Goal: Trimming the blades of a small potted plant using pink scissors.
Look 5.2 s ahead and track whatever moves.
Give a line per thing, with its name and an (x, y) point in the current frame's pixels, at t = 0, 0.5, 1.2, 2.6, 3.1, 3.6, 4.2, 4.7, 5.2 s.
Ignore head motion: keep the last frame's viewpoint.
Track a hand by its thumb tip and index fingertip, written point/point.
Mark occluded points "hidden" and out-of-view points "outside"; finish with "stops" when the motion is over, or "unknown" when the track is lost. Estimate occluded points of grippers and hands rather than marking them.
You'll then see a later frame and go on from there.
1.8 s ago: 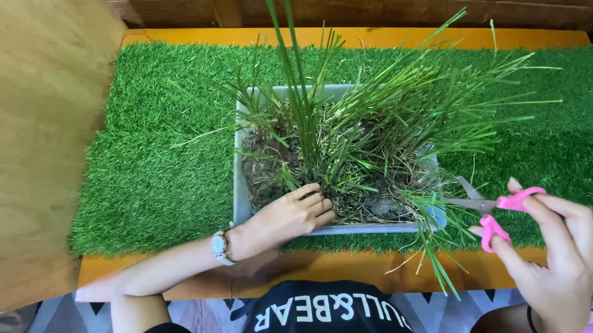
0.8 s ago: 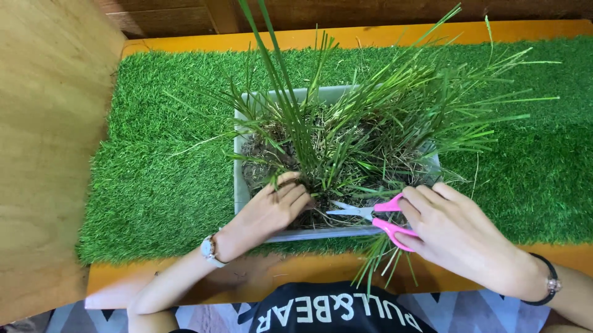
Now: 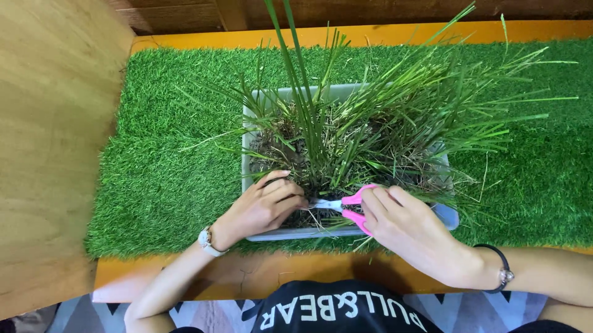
pink-handled scissors: (344, 206) (337, 207) (414, 202) (390, 202) (391, 212) (391, 211) (383, 219) (377, 224) (371, 224)
thin dry grass stem: (315, 216) (313, 218) (343, 182) (350, 167) (360, 187) (360, 194) (356, 203) (351, 207) hidden
left hand: (296, 207)/(305, 203) (296, 208)/(304, 205) (309, 199)/(306, 190) (326, 184)/(328, 169) (338, 203)/(344, 189) (340, 206)/(337, 193) (339, 210)/(318, 200) (338, 212)/(318, 199) (331, 211)/(315, 202)
right hand: (370, 212)/(368, 200) (375, 213)/(367, 204) (418, 246)/(424, 192) (386, 242)/(392, 199) (377, 247)/(378, 210) (380, 260)/(385, 196) (379, 269)/(382, 217) (375, 268)/(380, 226) (366, 260)/(379, 236)

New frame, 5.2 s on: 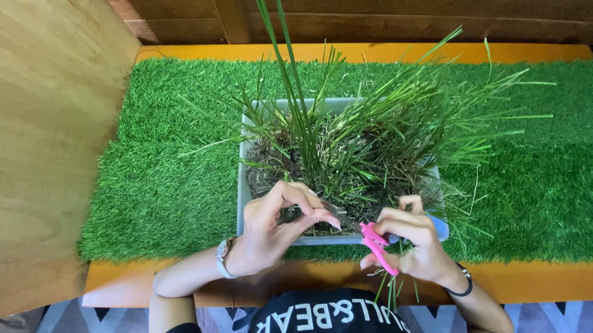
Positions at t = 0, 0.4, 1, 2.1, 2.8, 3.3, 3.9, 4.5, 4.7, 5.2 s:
pink-handled scissors: (364, 234) (369, 227) (374, 226) (394, 223) (394, 223) (381, 250) (389, 244) (394, 247) (391, 246) (384, 250)
left hand: (324, 219)/(308, 210) (330, 213)/(322, 196) (332, 214)/(332, 203) (329, 242)/(351, 227) (323, 232)/(335, 229) (331, 236)/(332, 227) (322, 240)/(322, 235) stops
right hand: (358, 270)/(372, 246) (362, 253)/(377, 238) (360, 247)/(380, 235) (376, 240)/(397, 220) (378, 238)/(397, 219) (368, 289)/(371, 233) (372, 287)/(367, 227) (376, 289)/(371, 238) (376, 290)/(367, 239) (364, 286)/(366, 242)

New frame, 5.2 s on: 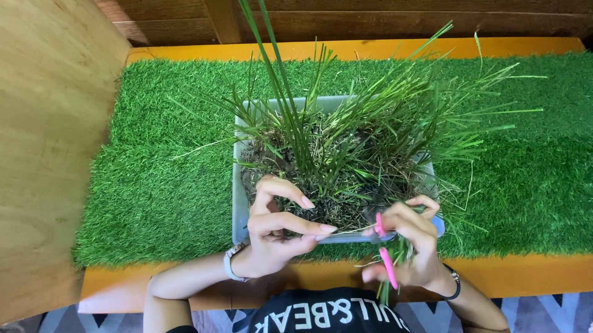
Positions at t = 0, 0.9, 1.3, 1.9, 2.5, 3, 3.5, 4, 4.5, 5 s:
pink-handled scissors: (383, 243) (380, 247) (381, 248) (389, 249) (374, 250) (371, 254) (385, 240) (465, 198) (524, 205) (487, 217)
thin dry grass stem: (350, 231) (356, 234) (355, 237) (354, 239) (351, 246) (351, 248) hidden hidden hidden hidden
left hand: (324, 235)/(324, 231) (332, 239)/(331, 236) (334, 244)/(334, 239) (334, 247)/(333, 241) (341, 248)/(334, 247) (341, 251)/(329, 250) (334, 243)/(324, 238) (310, 208)/(319, 191) (348, 225)/(355, 224) (356, 211)/(359, 214)
right hand: (363, 280)/(365, 236) (363, 290)/(379, 259) (372, 306)/(381, 262) (384, 305)/(382, 265) (355, 293)/(380, 262) (357, 301)/(375, 255) (360, 268)/(376, 240) (413, 212)/(493, 152) (554, 208)/(547, 177) (508, 215)/(498, 187)

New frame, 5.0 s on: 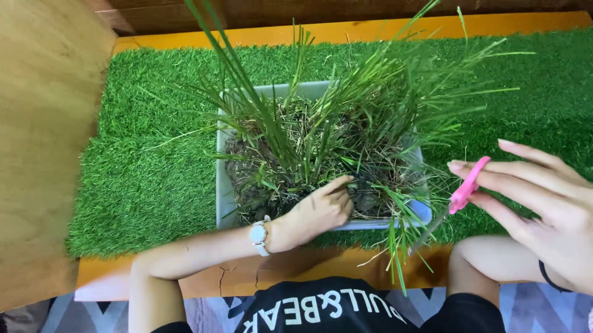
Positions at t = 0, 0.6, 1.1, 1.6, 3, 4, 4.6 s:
pink-handled scissors: (454, 205) (386, 190) (379, 178) (382, 188) (342, 203) (452, 184) (428, 191)
thin dry grass stem: hidden (329, 177) (304, 188) (312, 196) (296, 208) hidden hidden
left hand: (333, 201)/(336, 204) (292, 198)/(292, 189) (281, 203)/(257, 188) (281, 206)/(251, 191) (283, 212)/(247, 197) (324, 229)/(326, 228) (340, 221)/(340, 221)
right hand: (476, 203)/(465, 174) (399, 243)/(407, 155) (380, 248)/(379, 164) (376, 235)/(389, 195) (343, 255)/(353, 201) (430, 241)/(459, 169) (409, 223)/(444, 171)

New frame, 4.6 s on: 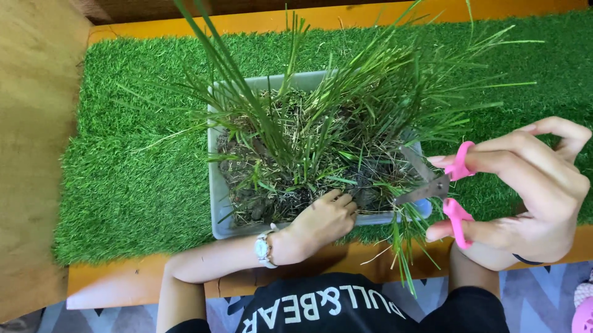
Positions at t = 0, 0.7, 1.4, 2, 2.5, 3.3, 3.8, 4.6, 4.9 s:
pink-handled scissors: (442, 188) (427, 176) (383, 185) (398, 175) (400, 177) (399, 178) (399, 187) (379, 194) (379, 193)
thin dry grass stem: hidden (334, 184) (329, 190) (328, 176) (338, 169) (337, 190) (336, 201) (336, 198) (333, 196)
left hand: (343, 216)/(344, 216) (329, 235)/(330, 211) (303, 205)/(282, 165) (297, 196)/(294, 180) (292, 194)/(292, 178) (305, 219)/(302, 199) (304, 215)/(298, 200) stops
right hand: (422, 221)/(459, 167) (414, 238)/(442, 169) (392, 243)/(400, 193) (401, 225)/(412, 189) (399, 239)/(404, 176) (399, 248)/(411, 187) (398, 267)/(411, 186) (368, 246)/(395, 195) (367, 253)/(394, 194)

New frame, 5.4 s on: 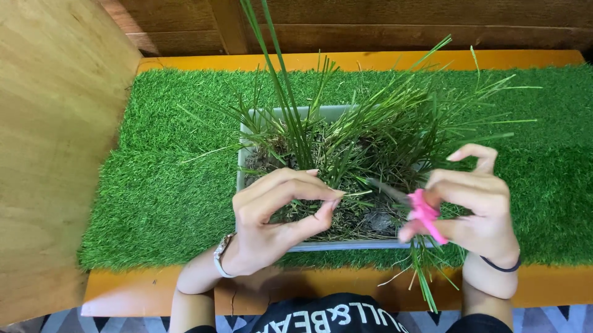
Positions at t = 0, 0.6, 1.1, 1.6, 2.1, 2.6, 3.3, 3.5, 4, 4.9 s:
pink-handled scissors: (414, 204) (396, 213) (387, 213) (385, 211) (383, 212) (381, 217) (392, 212) (419, 201) (548, 203) (563, 245)
thin dry grass stem: (357, 193) (352, 198) (351, 201) (351, 202) (349, 206) hidden hidden hidden hidden hidden
left hand: (337, 208)/(334, 194) (338, 213)/(335, 197) (336, 216)/(336, 201) (337, 217)/(337, 202) (339, 222)/(342, 203) (341, 229)/(341, 208) (340, 223)/(335, 206) (340, 216)/(334, 202) (344, 207)/(353, 191) (283, 195)/(279, 193)
right hand: (393, 232)/(418, 219) (385, 266)/(405, 205) (383, 270)/(402, 209) (375, 263)/(405, 209) (381, 279)/(400, 210) (377, 275)/(406, 218) (378, 253)/(409, 218) (397, 241)/(425, 193) (506, 240)/(503, 198) (539, 240)/(527, 231)

